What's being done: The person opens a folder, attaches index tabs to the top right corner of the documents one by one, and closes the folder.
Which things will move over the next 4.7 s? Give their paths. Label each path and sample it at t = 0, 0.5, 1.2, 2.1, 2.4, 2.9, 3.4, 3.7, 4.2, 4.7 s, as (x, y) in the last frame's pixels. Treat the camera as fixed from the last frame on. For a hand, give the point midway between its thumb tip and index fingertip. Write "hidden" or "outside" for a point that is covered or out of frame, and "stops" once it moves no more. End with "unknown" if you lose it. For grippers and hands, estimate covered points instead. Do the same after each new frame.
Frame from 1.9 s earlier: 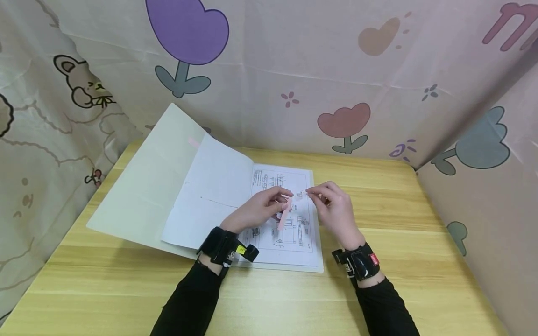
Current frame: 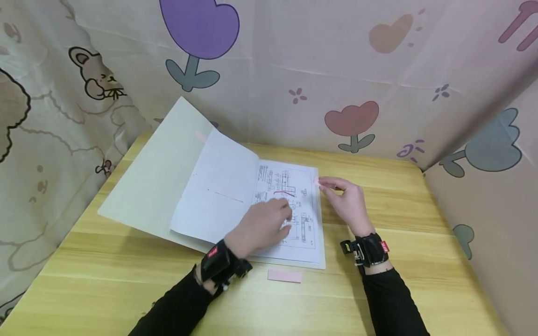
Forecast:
left hand: (285, 227) (290, 189) (292, 190) (292, 189) (293, 190) (304, 191) stops

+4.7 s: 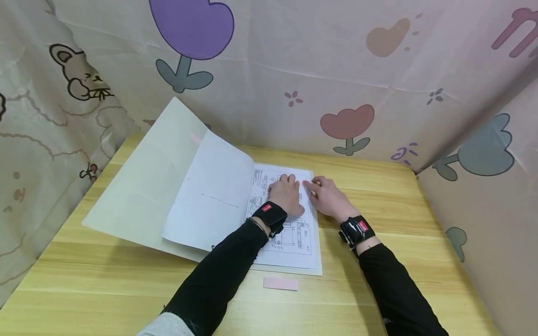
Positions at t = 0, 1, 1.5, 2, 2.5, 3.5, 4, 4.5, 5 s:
single pink index tab: (306, 186) (310, 185) (310, 185) (310, 185) (310, 185) (311, 183) (298, 161) (262, 142) (215, 138)
technical drawing sheet with red mark: (286, 222) (286, 222) (286, 222) (286, 222) (282, 214) (282, 206) (279, 199) (260, 193) (232, 193)
left hand: (296, 196) (289, 198) (280, 225) (273, 257) (270, 256) (282, 230) (270, 220) (238, 216) (205, 215)
right hand: (302, 190) (312, 191) (311, 202) (305, 212) (305, 210) (304, 197) (294, 189) (289, 207) (289, 217)

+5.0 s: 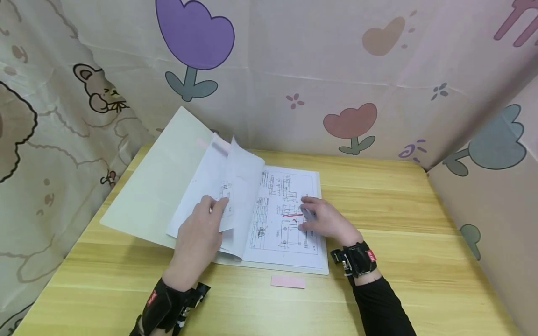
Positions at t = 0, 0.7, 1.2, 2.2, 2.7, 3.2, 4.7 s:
pink index tab pad: (288, 282) (288, 282) (288, 282) (288, 282) (288, 282) (288, 282) (282, 207)
technical drawing sheet with red mark: (237, 193) (225, 200) (222, 196) (218, 196) stops
left hand: (213, 215) (200, 208) (228, 219) (258, 222) (258, 222) (259, 222) (272, 196)
right hand: (295, 217) (294, 216) (294, 216) (294, 217) (285, 244) (278, 283) (281, 209)

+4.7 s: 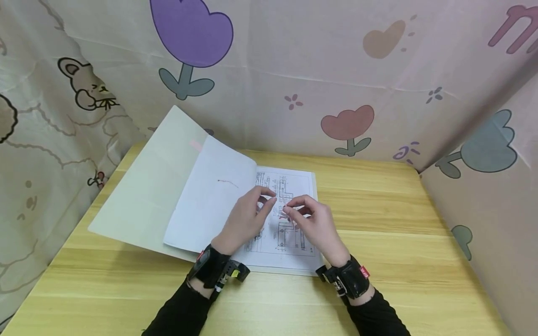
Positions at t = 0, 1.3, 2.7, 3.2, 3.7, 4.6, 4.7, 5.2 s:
pink index tab pad: (280, 209) (275, 215) (274, 218) (275, 229) (276, 232) (305, 281) (306, 288) (304, 283)
single pink index tab: hidden hidden hidden (286, 212) (289, 211) (321, 187) (321, 186) (323, 181)
left hand: (270, 199) (269, 200) (271, 203) (277, 211) (279, 217) (296, 273) (296, 282) (288, 285)
right hand: (280, 211) (269, 228) (282, 215) (287, 211) (292, 208) (318, 196) stops

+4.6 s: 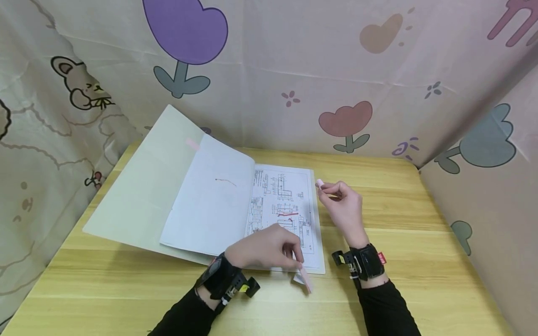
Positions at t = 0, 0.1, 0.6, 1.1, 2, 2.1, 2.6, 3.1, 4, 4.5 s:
single pink index tab: (319, 184) (320, 183) (321, 179) (321, 176) (307, 185) stops
left hand: (294, 271) (294, 279) (287, 282) (291, 215) (289, 193) (289, 193) (288, 193) (290, 192) (298, 194) (296, 196)
right hand: (317, 193) (317, 193) (315, 190) (317, 182) (307, 186) stops

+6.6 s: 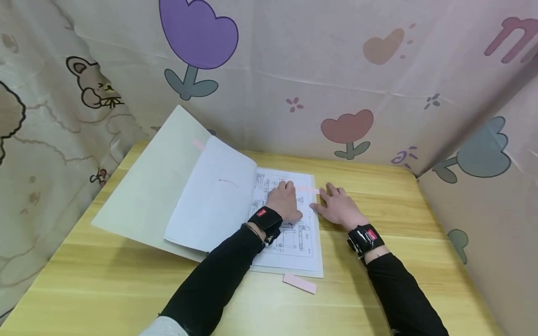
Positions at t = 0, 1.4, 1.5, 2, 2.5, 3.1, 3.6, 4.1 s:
single pink index tab: (308, 189) (308, 189) (312, 187) (313, 189) (308, 175) (283, 151) (220, 143) hidden
technical drawing sheet with red mark: (286, 225) (284, 218) (284, 217) (283, 209) (283, 202) (270, 198) (238, 191) (225, 197)
left hand: (291, 203) (272, 254) (272, 254) (274, 242) (285, 232) (264, 218) (223, 218) (206, 219)
right hand: (314, 197) (313, 218) (314, 219) (308, 218) (309, 210) (295, 211) (291, 224) (291, 225)

